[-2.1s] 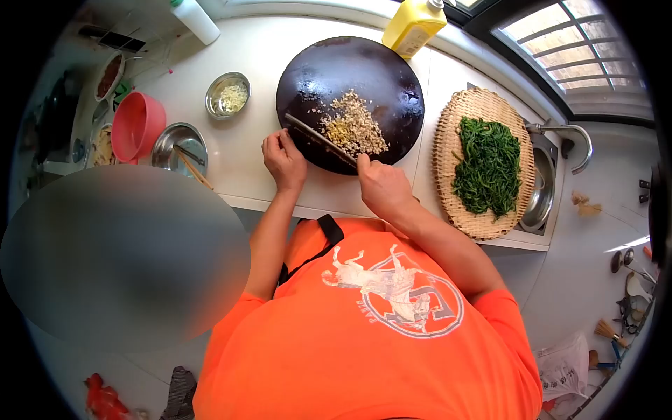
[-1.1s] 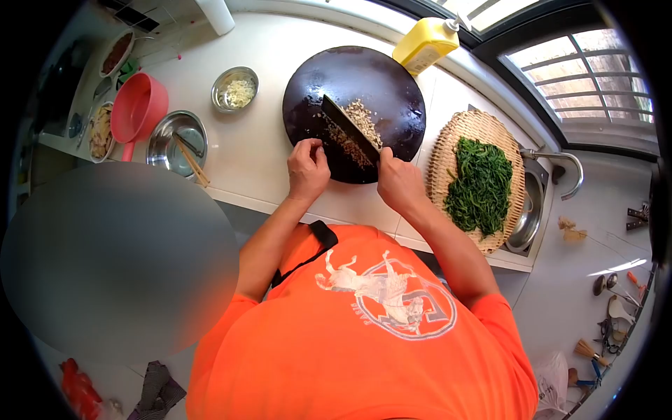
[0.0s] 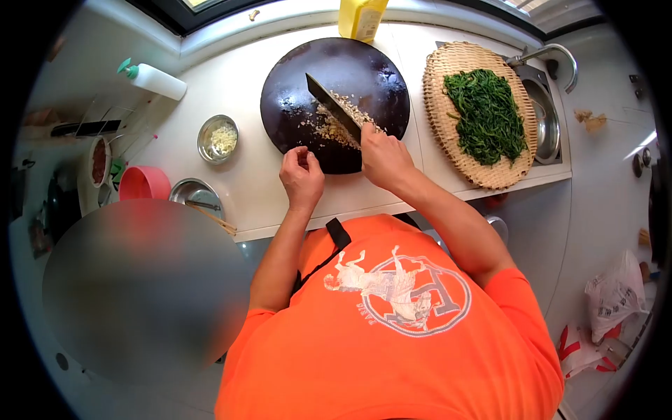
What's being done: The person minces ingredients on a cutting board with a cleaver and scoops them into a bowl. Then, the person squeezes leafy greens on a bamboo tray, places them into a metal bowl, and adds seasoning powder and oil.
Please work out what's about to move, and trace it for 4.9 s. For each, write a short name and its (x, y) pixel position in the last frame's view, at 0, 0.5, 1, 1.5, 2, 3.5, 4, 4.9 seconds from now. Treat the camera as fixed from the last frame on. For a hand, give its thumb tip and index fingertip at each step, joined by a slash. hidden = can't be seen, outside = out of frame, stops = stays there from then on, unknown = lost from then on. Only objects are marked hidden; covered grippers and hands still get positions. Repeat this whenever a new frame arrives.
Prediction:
cleaver with wooden handle: (338, 110) (328, 115) (319, 117) (352, 101) (335, 114) (330, 122) (353, 103) (336, 110)
left hand: (310, 153)/(306, 150) (310, 155)/(306, 151) (309, 147)/(303, 141) (325, 143)/(320, 134) (314, 157)/(307, 152) (323, 157)/(317, 154) (306, 135)/(297, 126) (309, 138)/(308, 136)
right hand: (372, 152)/(373, 142) (359, 156)/(360, 149) (352, 161)/(353, 154) (382, 148)/(382, 139) (374, 152)/(373, 145) (376, 149)/(374, 143) (394, 139)/(393, 132) (379, 144)/(378, 137)

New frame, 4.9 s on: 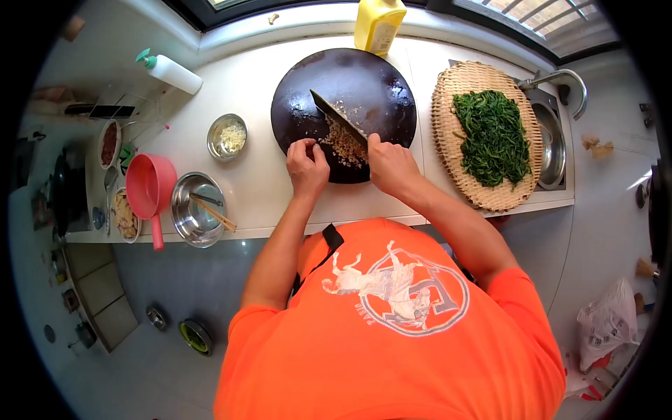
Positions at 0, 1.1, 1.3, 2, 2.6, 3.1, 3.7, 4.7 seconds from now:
cleaver with wooden handle: (343, 122) (327, 141) (333, 143) (342, 131) (346, 127) (337, 134) (375, 125) (395, 138)
left hand: (316, 146)/(314, 144) (313, 162)/(311, 158) (317, 165)/(313, 161) (321, 170)/(318, 167) (322, 171)/(319, 168) (323, 169)/(319, 166) (378, 206)/(378, 168) (357, 154)/(324, 105)
right hand: (381, 158)/(381, 151) (367, 171)/(366, 164) (370, 170)/(369, 163) (379, 156)/(381, 151) (383, 163)/(382, 156) (375, 171)/(376, 165) (393, 154)/(393, 153) (434, 172)/(438, 170)

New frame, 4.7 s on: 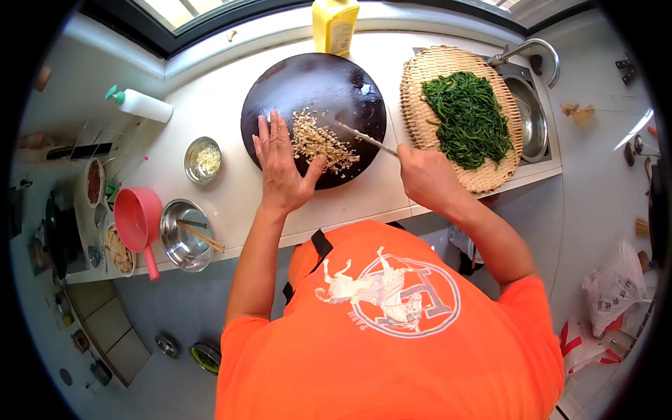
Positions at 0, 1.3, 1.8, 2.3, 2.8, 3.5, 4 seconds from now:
cleaver with wooden handle: (363, 136) (349, 95) (319, 140) (314, 95) (358, 121) (328, 146) (324, 122)
pile of minced ginger: (319, 143) (320, 143) (324, 157) (324, 153) (324, 153) (312, 156) (308, 158)
left hand: (325, 159)/(286, 116) (314, 152)/(277, 132) (312, 157)/(266, 136) (320, 163)/(275, 136) (343, 175)/(285, 137) (331, 172)/(288, 138) (316, 163)/(278, 140)
right hand: (408, 165)/(411, 162) (389, 111)/(393, 110) (370, 146)/(367, 144) (356, 106)/(356, 104) (396, 153)/(398, 154) (338, 189)/(345, 189) (357, 153)/(363, 153)

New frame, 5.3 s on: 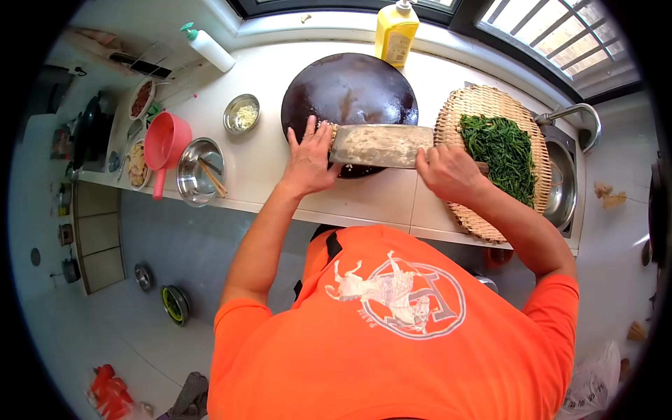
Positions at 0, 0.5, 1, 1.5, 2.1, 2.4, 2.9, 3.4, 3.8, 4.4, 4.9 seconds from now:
cleaver with wooden handle: (391, 146) (398, 105) (349, 94) (341, 125) (370, 114) (367, 112) (370, 121) (352, 124) (352, 116) (343, 111) (381, 116)
left hand: (336, 162)/(331, 127) (317, 139)/(314, 137) (297, 151)/(313, 155) (297, 152)/(304, 161) (337, 138)/(340, 127) (330, 131)/(332, 126) (308, 141)/(305, 144) (167, 155)/(171, 156) (115, 189)/(114, 191) (115, 166)/(105, 175) (117, 157)/(106, 164)
right hand: (428, 164)/(427, 153) (416, 137)/(420, 139) (382, 114)/(388, 117) (374, 140)/(381, 141) (397, 141)/(395, 137) (390, 141)/(390, 138) (388, 147)/(389, 156) (362, 146)/(363, 155) (359, 137)/(360, 145) (339, 140)/(352, 139) (380, 149)/(389, 143)

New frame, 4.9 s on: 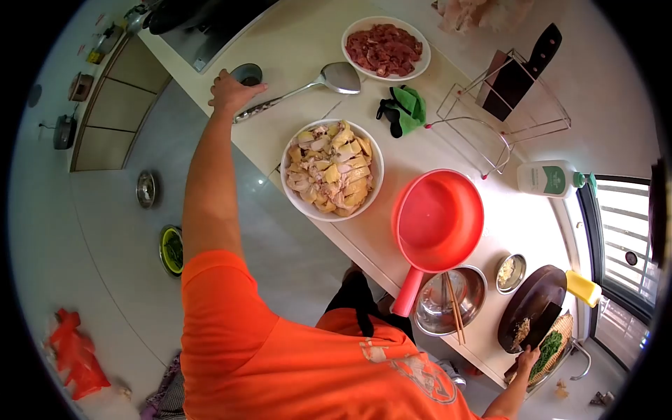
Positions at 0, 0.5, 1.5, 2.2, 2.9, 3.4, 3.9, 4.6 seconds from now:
cleaver with wooden handle: (541, 328) (540, 328) (544, 329) (534, 330) (524, 362) (516, 361) (516, 353) (518, 345)
small grey ceramic bowl: (246, 77) (252, 77) (527, 338) (508, 344) (513, 347) stops
left hand: (265, 88)/(226, 75) (266, 88)/(228, 64) (507, 339)/(540, 318) (496, 345)/(513, 326) (499, 344)/(519, 325) (520, 353)/(538, 331) (519, 352)/(538, 333) (529, 346)/(542, 326)
right hand: (528, 346)/(531, 343) (528, 345)/(530, 342) (536, 347)/(537, 347) (539, 344)/(540, 344) (516, 372)/(513, 375) (508, 371)/(505, 372) (506, 364)/(504, 364) (510, 355)/(508, 356)

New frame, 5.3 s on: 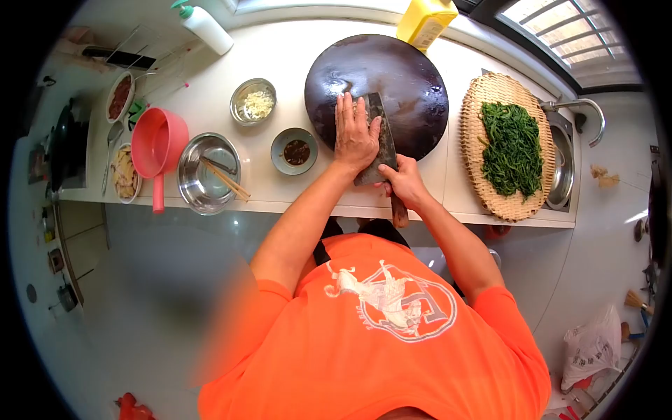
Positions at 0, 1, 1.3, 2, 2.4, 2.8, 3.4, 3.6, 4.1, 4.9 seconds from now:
cleaver with wooden handle: (379, 145) (333, 174) (347, 171) (394, 143) (413, 151) (432, 147) (398, 131) (382, 135) (362, 146) (347, 158)
left hand: (380, 119)/(360, 98) (291, 128)/(290, 128) (294, 128)/(293, 130) (282, 120)/(286, 125) (315, 109)/(324, 114) (372, 130)/(358, 110) (368, 126)/(340, 105) (373, 126)/(339, 103) (351, 137)/(319, 106) (296, 156)/(286, 140)
right hand: (379, 166)/(378, 168) (351, 192)/(351, 193) (369, 191)/(370, 194) (411, 165)/(411, 169) (425, 172)/(423, 175) (440, 168)/(437, 172) (408, 152)/(407, 155) (391, 155)/(393, 158) (376, 165)/(376, 169) (374, 172)/(378, 176)

